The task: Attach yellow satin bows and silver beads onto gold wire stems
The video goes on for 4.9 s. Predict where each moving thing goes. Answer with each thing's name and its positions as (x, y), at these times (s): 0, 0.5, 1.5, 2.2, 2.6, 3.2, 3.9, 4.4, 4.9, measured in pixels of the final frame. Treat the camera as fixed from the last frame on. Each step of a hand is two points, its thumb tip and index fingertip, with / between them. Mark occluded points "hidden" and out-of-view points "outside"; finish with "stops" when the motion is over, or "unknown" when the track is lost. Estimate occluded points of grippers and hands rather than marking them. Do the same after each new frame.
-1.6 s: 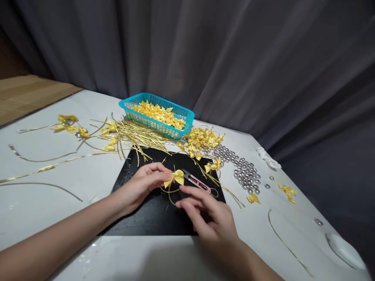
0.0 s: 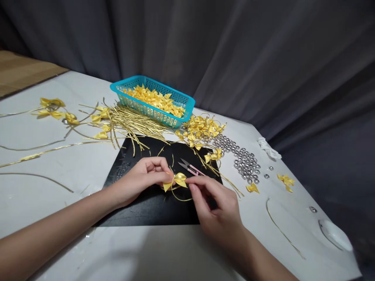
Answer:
yellow satin bow: (176, 181) (179, 187) (179, 191) (179, 190) (178, 184) stops
thin gold wire: (178, 198) (185, 196) (177, 196) (175, 201) (188, 192) (180, 200) (179, 200) stops
left hand: (175, 178)/(167, 178) (180, 185)/(173, 184) (180, 190)/(172, 188) (181, 188)/(179, 188) (179, 181)/(176, 181) (179, 182)/(175, 182) (179, 183)/(174, 182) stops
right hand: (194, 186)/(185, 186) (201, 182)/(188, 181) (189, 181)/(181, 181) (188, 183)/(181, 188) (200, 180)/(195, 174) (191, 190)/(184, 196) (190, 191)/(181, 197) (188, 191)/(177, 192) (187, 191)/(177, 192)

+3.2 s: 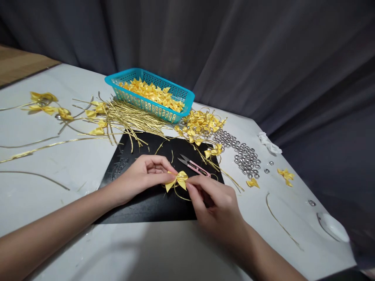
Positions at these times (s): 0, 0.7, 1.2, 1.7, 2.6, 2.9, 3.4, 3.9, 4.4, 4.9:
right hand: (191, 186)/(185, 192) (190, 187)/(181, 193) (188, 187)/(177, 188) (187, 187)/(177, 188) (185, 189)/(174, 186) (186, 190)/(177, 188) (187, 188)/(177, 187) (187, 189)/(175, 186) (187, 188)/(176, 184) (188, 182)/(178, 180)

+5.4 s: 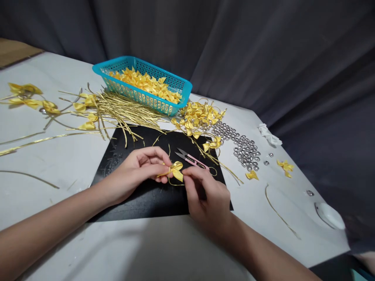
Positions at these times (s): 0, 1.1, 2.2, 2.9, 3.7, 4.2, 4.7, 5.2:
yellow satin bow: (175, 170) (174, 171) (174, 174) (177, 175) (176, 178) (176, 177) (178, 176) (179, 175)
thin gold wire: (174, 184) (176, 186) (175, 191) (174, 192) (173, 193) (173, 193) (173, 190) (174, 190)
left hand: (172, 169)/(169, 167) (171, 169)/(168, 168) (172, 171)/(170, 170) (174, 173)/(170, 173) (173, 175)/(171, 174) (173, 173)/(175, 167) (175, 172)/(171, 177) (173, 174)/(173, 183)
right hand: (189, 178)/(179, 174) (187, 177)/(180, 175) (184, 180)/(174, 178) (182, 181)/(179, 179) (183, 183)/(177, 181) (182, 183)/(178, 181) (183, 181)/(177, 177) (182, 181)/(177, 178)

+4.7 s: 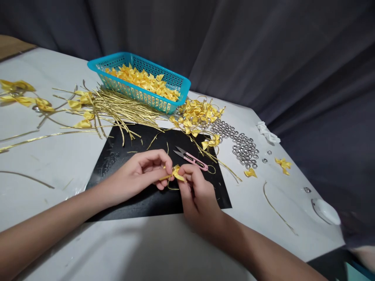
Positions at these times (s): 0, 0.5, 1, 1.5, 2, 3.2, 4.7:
left hand: (173, 170)/(170, 175) (171, 172)/(171, 181) (175, 170)/(171, 176) (173, 171)/(169, 170) (174, 169)/(174, 170) (174, 171)/(170, 167) (174, 174)/(162, 169)

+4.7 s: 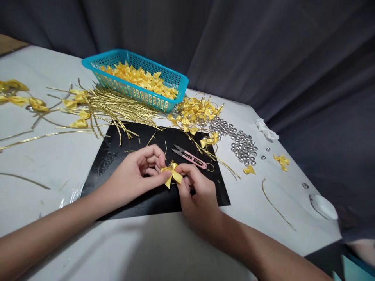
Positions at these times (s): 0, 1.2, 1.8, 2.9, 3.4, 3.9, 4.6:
yellow satin bow: (172, 174) (170, 179) (170, 179) (170, 179) (169, 188) (170, 193) (165, 180)
thin gold wire: (174, 183) (171, 189) (170, 187) (170, 189) (169, 197) (168, 203) (169, 190)
left hand: (172, 173)/(160, 168) (173, 176)/(162, 171) (174, 178)/(161, 171) (172, 175)/(162, 169) (172, 185)/(164, 180) (172, 192)/(168, 184) (169, 173)/(161, 169)
right hand: (182, 176)/(173, 175) (181, 183)/(168, 170) (182, 174)/(170, 176) (178, 174)/(170, 174) (174, 183)/(172, 184) (175, 185)/(176, 191) (176, 183)/(169, 182)

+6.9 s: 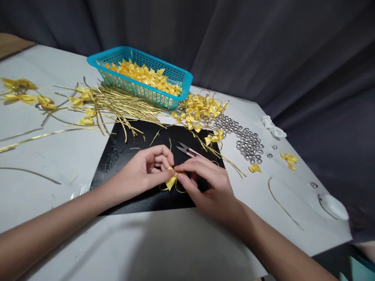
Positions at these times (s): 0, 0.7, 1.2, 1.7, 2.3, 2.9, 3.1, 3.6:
left hand: (179, 173)/(171, 167) (179, 176)/(173, 171) (179, 177)/(174, 174) (181, 176)/(173, 169) (179, 171)/(170, 167) stops

